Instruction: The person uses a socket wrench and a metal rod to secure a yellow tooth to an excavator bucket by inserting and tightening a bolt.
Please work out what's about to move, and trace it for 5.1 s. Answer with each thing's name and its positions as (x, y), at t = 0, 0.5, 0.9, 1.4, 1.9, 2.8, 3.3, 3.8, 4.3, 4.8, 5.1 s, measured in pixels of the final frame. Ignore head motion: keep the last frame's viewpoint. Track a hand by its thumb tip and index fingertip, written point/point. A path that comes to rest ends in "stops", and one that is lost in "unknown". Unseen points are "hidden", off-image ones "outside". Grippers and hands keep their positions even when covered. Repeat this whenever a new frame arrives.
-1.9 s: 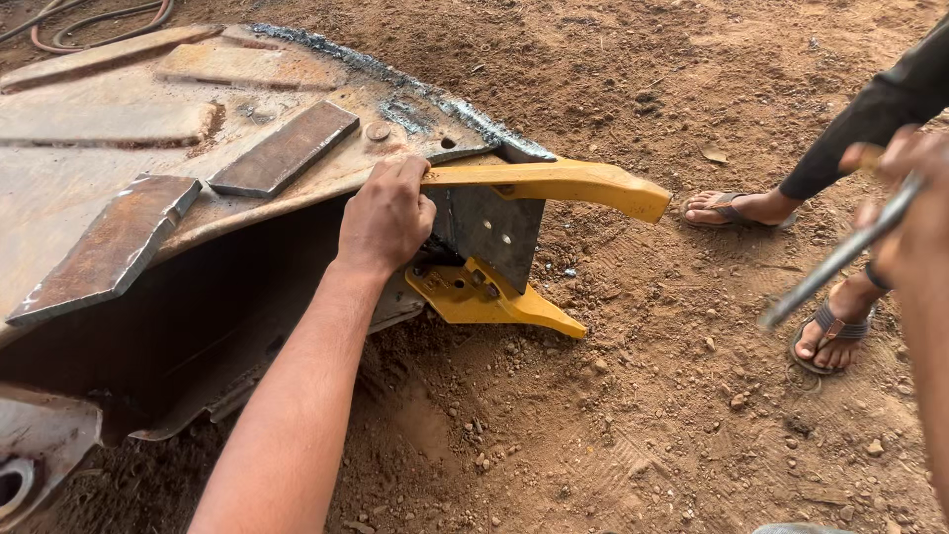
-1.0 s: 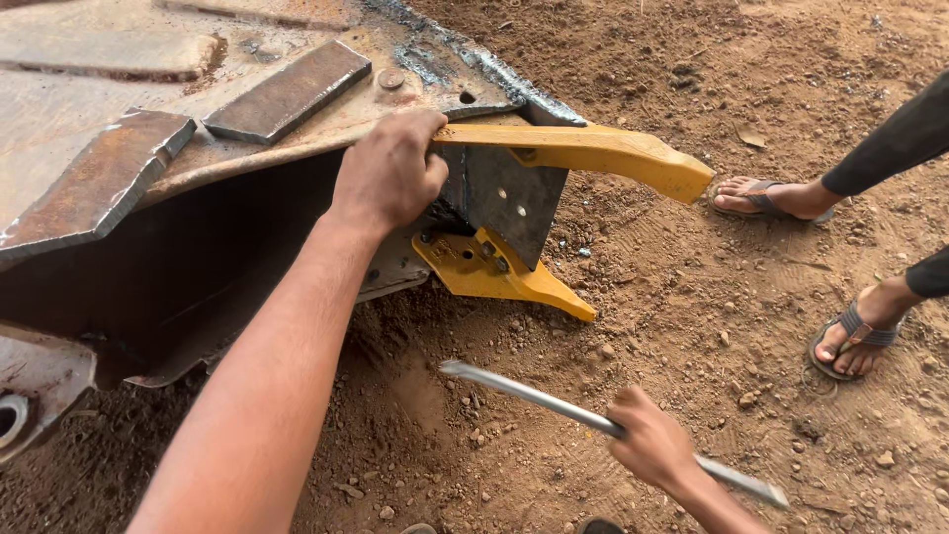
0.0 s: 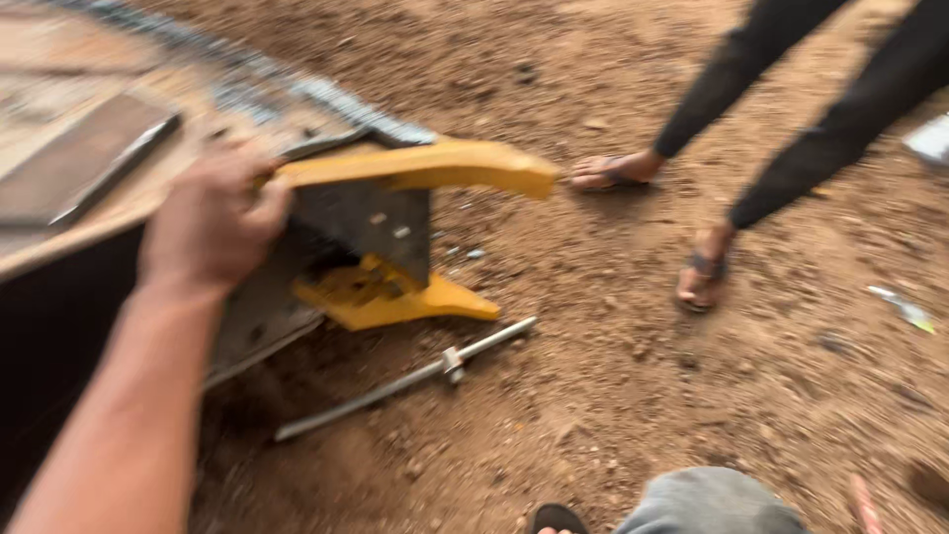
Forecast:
steel sliding T-bar wrench handle: (408, 380) (408, 380) (408, 380) (408, 380) (408, 380) (400, 351) (404, 353) (378, 334) (322, 373) (335, 355) (304, 378)
short chrome socket: hidden (572, 294) (520, 284) (439, 311) (399, 325) (549, 362) (556, 371) (481, 349) (440, 341) (436, 341) (431, 335)
rusty socket spanner: hidden (682, 203) (633, 148) (790, 191) (656, 318) (676, 350) stops
left hand: (277, 180)/(271, 170) (568, 347)/(535, 233) (542, 335)/(544, 309) (450, 426)/(459, 431) (393, 351)/(392, 352) (445, 362)/(442, 346) (445, 373)/(440, 363) (423, 353)/(436, 351) (401, 303)/(399, 335) (401, 307)/(406, 334) (396, 315)/(411, 337)
right hand: (835, 264)/(794, 270) (638, 177)/(623, 225) (532, 205)/(541, 233) (727, 156)/(715, 166) (638, 306)/(659, 295) (563, 364)/(555, 361) (570, 376)/(564, 373) (482, 374)/(478, 362) (426, 380)/(432, 359) (417, 369)/(423, 365) (407, 368)/(420, 366)

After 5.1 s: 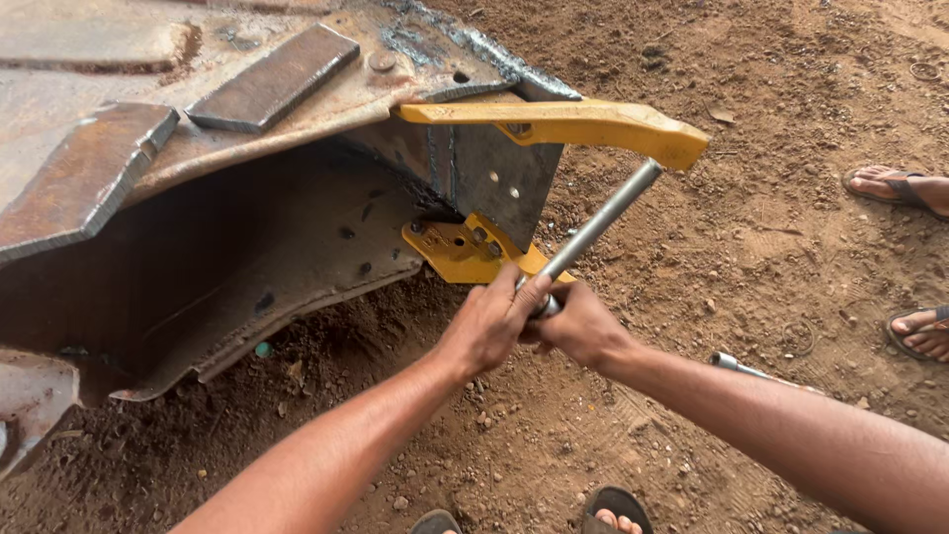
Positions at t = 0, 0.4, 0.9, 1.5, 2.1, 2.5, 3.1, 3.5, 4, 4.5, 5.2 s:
steel sliding T-bar wrench handle: (519, 294) (478, 328) (495, 314) (469, 358) (474, 372) (341, 360) (279, 258) (294, 254) (318, 301) (341, 316) (333, 306)
short chrome socket: (546, 306) (538, 323) (529, 325) (528, 354) (517, 367) hidden hidden hidden hidden hidden (407, 223)
left hand: (532, 276)/(530, 303) (526, 294)/(519, 317) (528, 349)/(515, 333) (532, 382)/(520, 359) (520, 366)/(512, 345) (418, 356)/(414, 343) (233, 278)/(228, 256) (244, 278)/(240, 252) (284, 334)/(266, 335) (293, 367)/(287, 379) (262, 393)/(241, 412)
right hand: (519, 332)/(530, 333) (526, 323)/(514, 295) (536, 370)/(519, 307) (531, 384)/(515, 312) (530, 372)/(542, 355) (500, 310)/(504, 301) (428, 229)/(426, 207) (422, 236)/(423, 210) (429, 229)/(421, 213) (436, 224)/(411, 206) (282, 377)/(256, 356)

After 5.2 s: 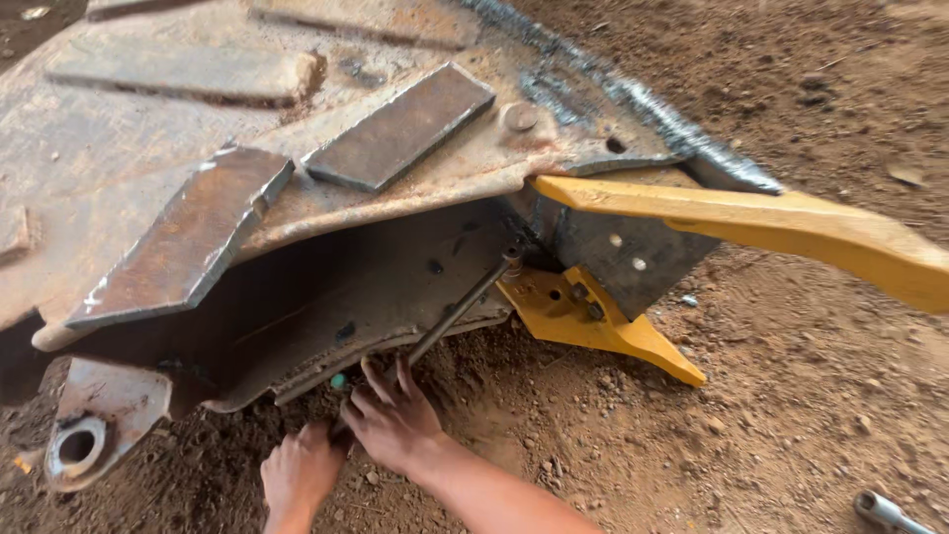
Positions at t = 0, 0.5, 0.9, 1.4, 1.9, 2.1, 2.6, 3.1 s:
steel sliding T-bar wrench handle: (423, 347) (428, 353) (435, 394) (428, 374) (567, 422) (574, 416) (628, 349) (612, 324)
short chrome socket: (512, 268) (519, 271) (515, 269) (511, 267) (525, 284) (527, 274) (505, 279) (520, 269)
left hand: (343, 432)/(321, 446) (328, 432)/(327, 456) (375, 485)/(357, 513) (386, 471)/(361, 486) (610, 508)/(602, 513) outside/(615, 514) (716, 400)/(729, 418) (673, 354)/(676, 363)
right hand: (370, 431)/(345, 400) (374, 438)/(361, 416) (409, 481)/(395, 454) (646, 451)/(625, 435) (910, 217)/(923, 177) (838, 200)/(838, 205) (805, 227)/(816, 237) (835, 221)/(846, 226)

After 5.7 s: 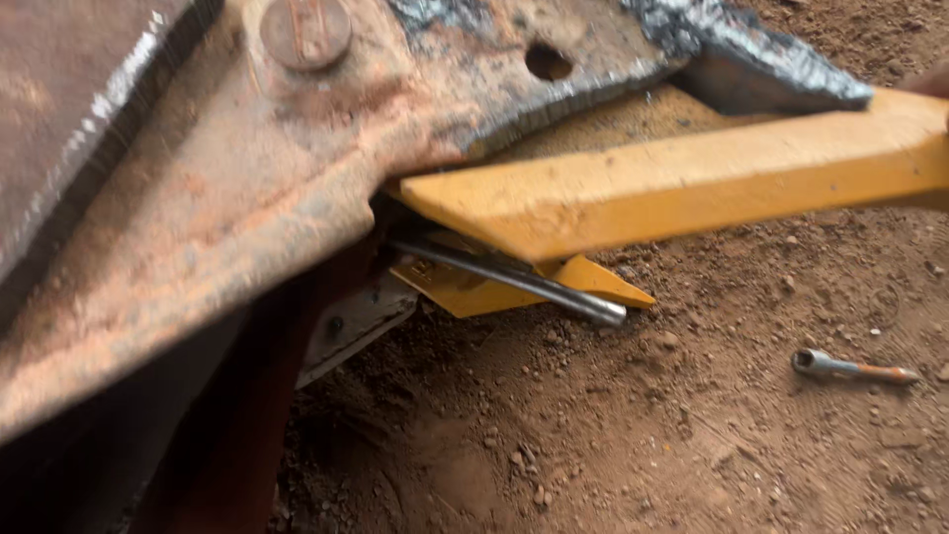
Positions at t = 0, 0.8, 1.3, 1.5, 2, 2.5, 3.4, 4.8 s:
steel sliding T-bar wrench handle: (467, 263) (382, 234) (353, 374) (377, 478) outside (343, 457) (239, 292) (260, 348)
short chrome socket: hidden hidden hidden (405, 522) outside hidden hidden hidden
left hand: (367, 262)/(380, 238) (395, 240)/(382, 213) (381, 386)/(349, 370) outside/(362, 510) outside (408, 471)/(346, 454) (393, 250)/(382, 216) (399, 266)/(367, 219)
right hand: (890, 127)/(866, 142) (868, 103)/(852, 113) (884, 123)/(855, 102) (894, 96)/(848, 89) (918, 123)/(853, 97) (933, 105)/(860, 101) (857, 115)/(822, 144) (869, 127)/(836, 129)

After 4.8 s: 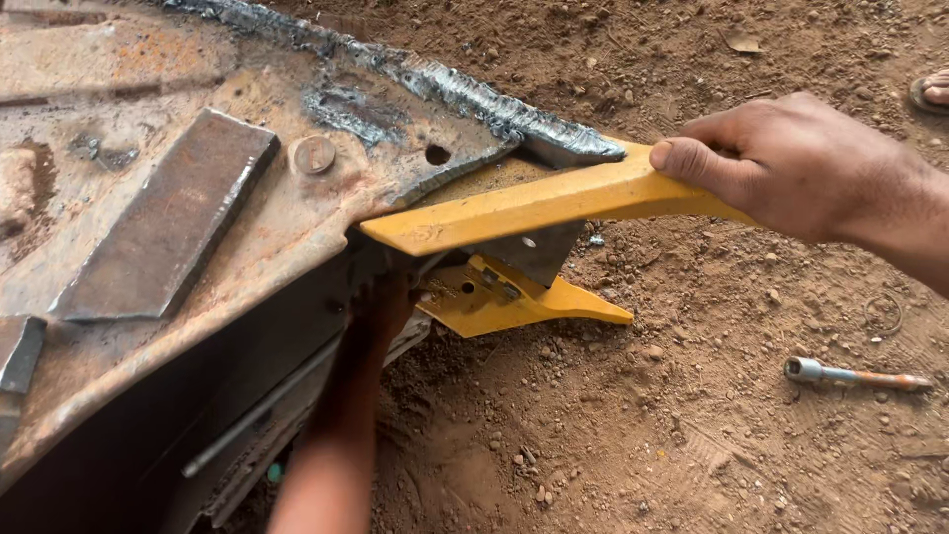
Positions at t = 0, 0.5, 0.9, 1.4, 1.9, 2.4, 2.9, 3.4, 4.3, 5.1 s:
steel sliding T-bar wrench handle: (319, 360) (324, 332) (305, 350) (273, 372) (366, 433) (508, 394) (514, 392) (428, 485) (444, 471) (444, 471)
short chrome socket: hidden (406, 283) (411, 266) (409, 272) (408, 279) (406, 288) (417, 323) (429, 359) (440, 387) (440, 387)
left hand: (424, 296)/(399, 261) (378, 310)/(359, 281) (273, 396)/(258, 378) (212, 440)/(190, 423) (264, 520)/(276, 529) (551, 462)/(566, 447) (587, 458)/(599, 432) (513, 482)/(520, 444) (367, 284)/(363, 271) (413, 276)/(411, 266)
right hand: (667, 154)/(687, 156) (669, 147)/(688, 158) (641, 148)/(662, 72) (433, 299)/(409, 271) (420, 298)/(384, 273) (417, 300)/(436, 252) (413, 282)/(425, 272) (431, 373)/(437, 360) (608, 148)/(639, 120) (609, 134)/(651, 144)

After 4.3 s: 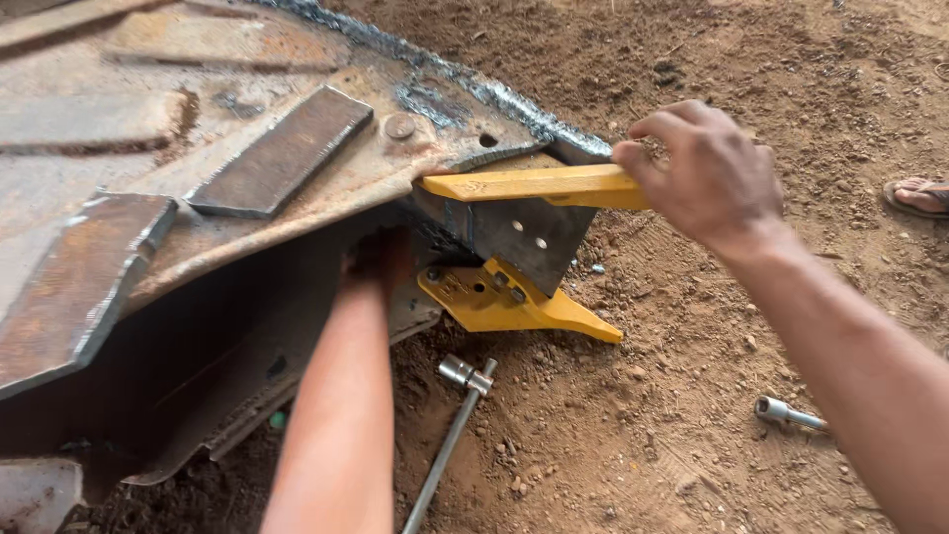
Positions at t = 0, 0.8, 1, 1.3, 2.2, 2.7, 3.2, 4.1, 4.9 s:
left hand: (404, 262)/(401, 252) (437, 274)/(435, 267) (440, 277)/(441, 273) (437, 279)/(440, 276) (435, 274)/(422, 282) (428, 279)/(419, 265) (430, 273)/(424, 277) stops
right hand: (620, 151)/(644, 140) (622, 145)/(652, 161) (591, 149)/(614, 155) (496, 361)/(493, 357) (573, 372)/(564, 373) (591, 374)/(603, 384) (608, 374)/(618, 384) (607, 377)/(605, 383) (611, 382)/(616, 387)

